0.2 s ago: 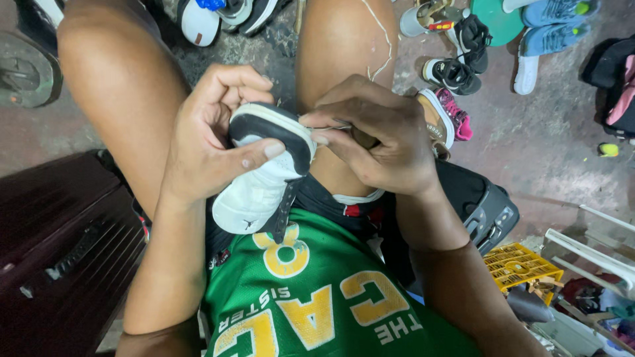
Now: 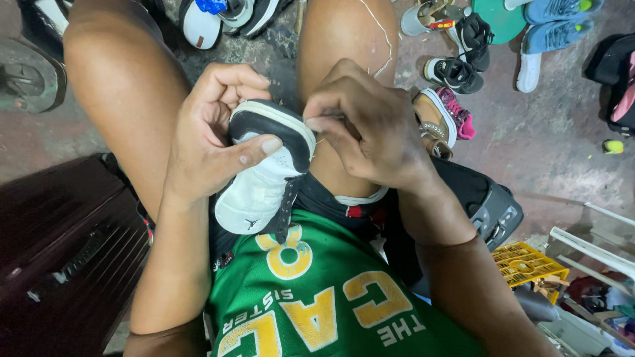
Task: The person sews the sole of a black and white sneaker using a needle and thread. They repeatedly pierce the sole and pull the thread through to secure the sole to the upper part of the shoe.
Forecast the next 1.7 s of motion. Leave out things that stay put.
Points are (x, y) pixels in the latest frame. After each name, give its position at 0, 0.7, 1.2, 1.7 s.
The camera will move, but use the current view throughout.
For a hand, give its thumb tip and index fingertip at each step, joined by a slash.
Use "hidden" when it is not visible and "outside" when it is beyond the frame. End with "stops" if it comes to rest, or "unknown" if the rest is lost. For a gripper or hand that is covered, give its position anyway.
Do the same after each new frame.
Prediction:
black and white sneaker: (264, 165) (260, 162) (256, 162) (231, 163)
sewing awl with brown handle: (345, 123) (349, 125) (351, 127) (306, 151)
white sewing thread: hidden (324, 130) (319, 144) (263, 120)
left hand: (276, 146)/(257, 89) (264, 135)/(245, 85) (253, 130)/(237, 84) (167, 112)/(172, 67)
right hand: (314, 117)/(325, 111) (354, 99)/(352, 101) (311, 128)/(327, 135) (272, 152)/(265, 133)

